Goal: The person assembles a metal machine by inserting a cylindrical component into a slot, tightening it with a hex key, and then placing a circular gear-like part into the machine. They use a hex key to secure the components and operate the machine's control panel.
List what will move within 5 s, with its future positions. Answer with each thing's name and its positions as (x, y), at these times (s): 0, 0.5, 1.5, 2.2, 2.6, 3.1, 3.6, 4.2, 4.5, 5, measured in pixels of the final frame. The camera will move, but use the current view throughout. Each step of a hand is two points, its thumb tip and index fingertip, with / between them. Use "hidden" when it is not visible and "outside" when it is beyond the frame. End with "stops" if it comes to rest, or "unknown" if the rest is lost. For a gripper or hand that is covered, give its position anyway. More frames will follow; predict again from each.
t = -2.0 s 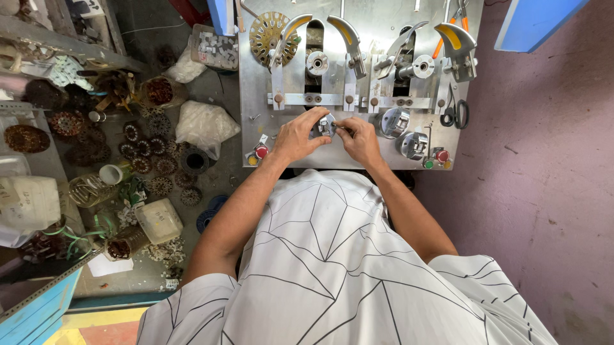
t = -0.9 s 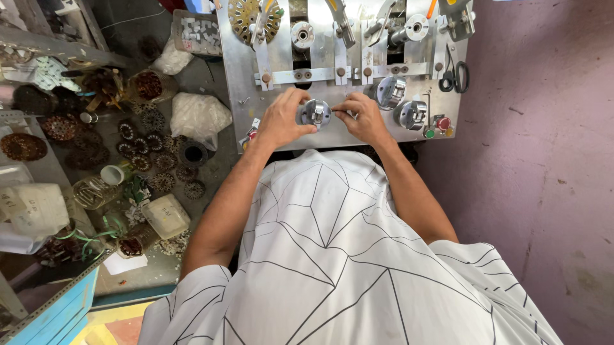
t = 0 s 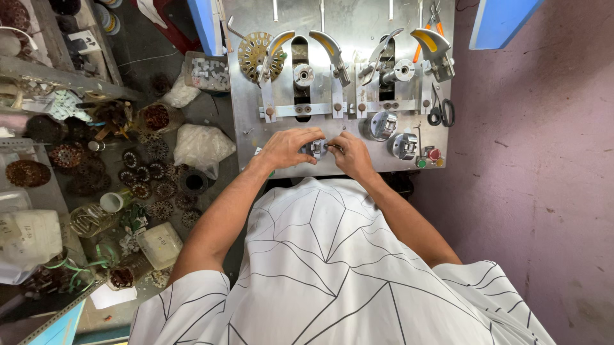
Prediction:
cylindrical steel fixture: (316, 148) (311, 149) (314, 154) (321, 168) (318, 134) (318, 8) outside (320, 1) (321, 6) (320, 14)
hex key: (329, 146) (337, 139) (354, 128) stops
left hand: (314, 165)/(322, 135) (299, 145)/(296, 153) (309, 135)/(322, 148) (321, 150)/(326, 158) (318, 136)/(310, 123) (297, 28)/(290, 13) outside outside outside/(310, 2) outside/(312, 9)
right hand: (329, 148)/(329, 144) (337, 143)/(334, 139) (330, 144)/(329, 152) (324, 147)/(329, 154) (324, 125)/(327, 120) (323, 15)/outside outside outside outside outside

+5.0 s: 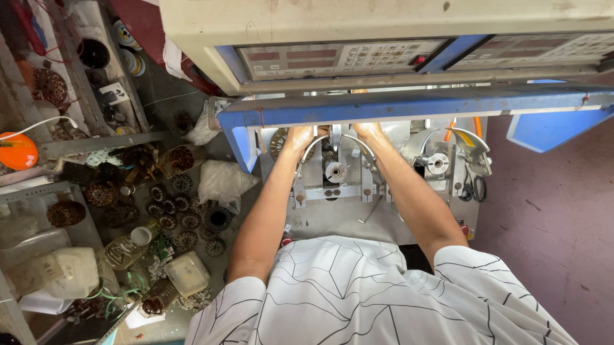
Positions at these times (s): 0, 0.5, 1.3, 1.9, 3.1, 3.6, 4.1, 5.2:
cylindrical steel fixture: (335, 129) (335, 139) (331, 135) (327, 132) (327, 132) (327, 132) (327, 132) (332, 114)
left hand: (318, 110)/(326, 116) (321, 119)/(323, 116) (324, 117)/(330, 117) (290, 133)/(295, 130) (301, 236)/(301, 235) (303, 235)/(304, 230) (308, 240)/(306, 226) (319, 101)/(316, 91)
right hand: (349, 99)/(351, 101) (346, 102)/(351, 107) (347, 109)/(344, 107) (349, 120)/(349, 117) (312, 240)/(310, 231) (308, 243)/(310, 240) (312, 238)/(314, 236) (355, 91)/(356, 88)

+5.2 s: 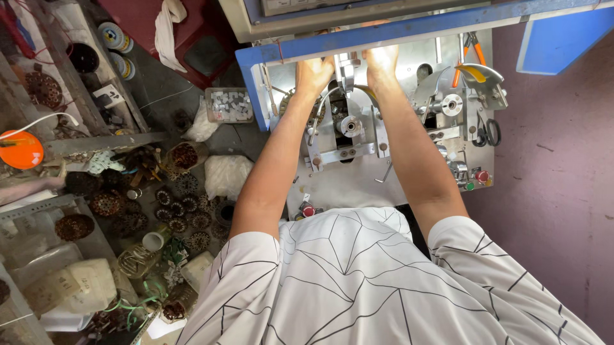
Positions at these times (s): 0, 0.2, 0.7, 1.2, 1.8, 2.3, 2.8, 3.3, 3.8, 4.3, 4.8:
cylindrical steel fixture: (346, 63) (345, 62) (342, 57) (341, 61) (334, 56) stops
right hand: (368, 34)/(368, 31) (388, 43)/(391, 35) (356, 36)/(364, 25) (343, 38)/(346, 34) (340, 31)/(343, 37) (341, 31)/(342, 35) (340, 32)/(343, 34) (335, 30)/(345, 24) stops

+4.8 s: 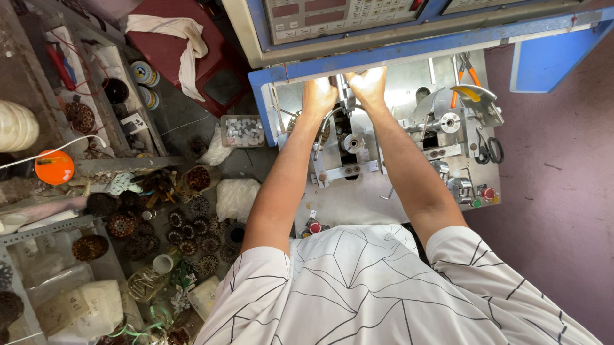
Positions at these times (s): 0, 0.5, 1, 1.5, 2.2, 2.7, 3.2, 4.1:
cylindrical steel fixture: (342, 83) (343, 81) (351, 90) (342, 90) (348, 86) (353, 80) (337, 86) (337, 86)
hex key: (390, 195) (390, 195) (390, 195) (389, 192) hidden hidden hidden (375, 190)
left hand: (337, 76)/(333, 69) (336, 78)/(335, 68) (349, 85)/(338, 85) (350, 83)/(339, 80) (367, 90)/(349, 71) (372, 97)/(355, 75) (351, 102)/(337, 69) (310, 190)/(306, 178)
right hand: (341, 62)/(349, 54) (343, 60)/(350, 54) (402, 153)/(396, 152) (393, 195)/(389, 189) (368, 69)/(368, 72) unknown

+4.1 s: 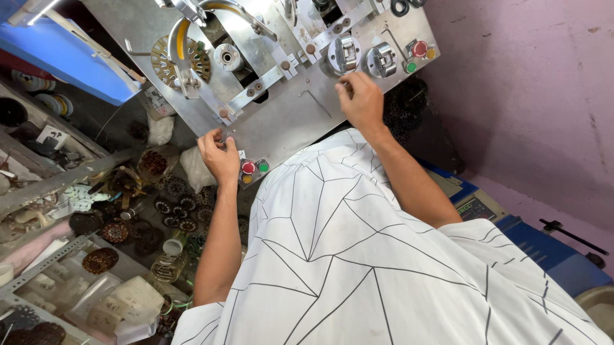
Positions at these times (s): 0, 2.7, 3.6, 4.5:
left hand: (231, 140)/(220, 130) (216, 158)/(203, 150) (219, 159)/(213, 158) (219, 151)/(213, 153)
right hand: (338, 86)/(342, 81) outside (304, 134)/(306, 123) (309, 121)/(314, 117)

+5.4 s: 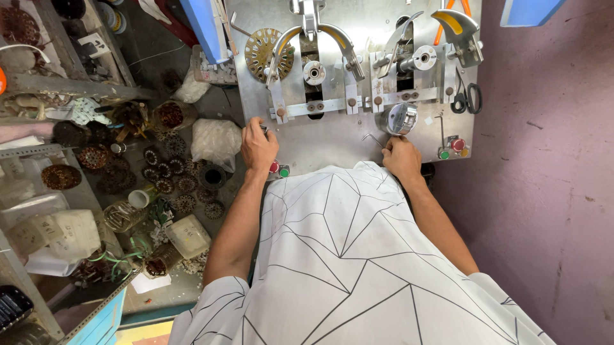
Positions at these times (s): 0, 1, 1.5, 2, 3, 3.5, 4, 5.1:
round slotted stator with shaft: (269, 56) (269, 56) (268, 48) (258, 22) (276, 20) (353, 114) (367, 142) (339, 114)
left hand: (270, 131)/(261, 120) (271, 127)/(267, 120) (264, 63)/(276, 40) (265, 34)/(265, 29) (271, 15)/(270, 15) (316, 86)/(321, 101) (329, 230)/(293, 212) (308, 124)/(317, 94)
right hand: (384, 152)/(389, 150) (386, 151)/(392, 149) (385, 154)/(392, 148) (385, 157)/(391, 150) (375, 153)/(381, 141) (362, 139)/(357, 95) (416, 139)/(371, 115) (345, 161)/(355, 83)

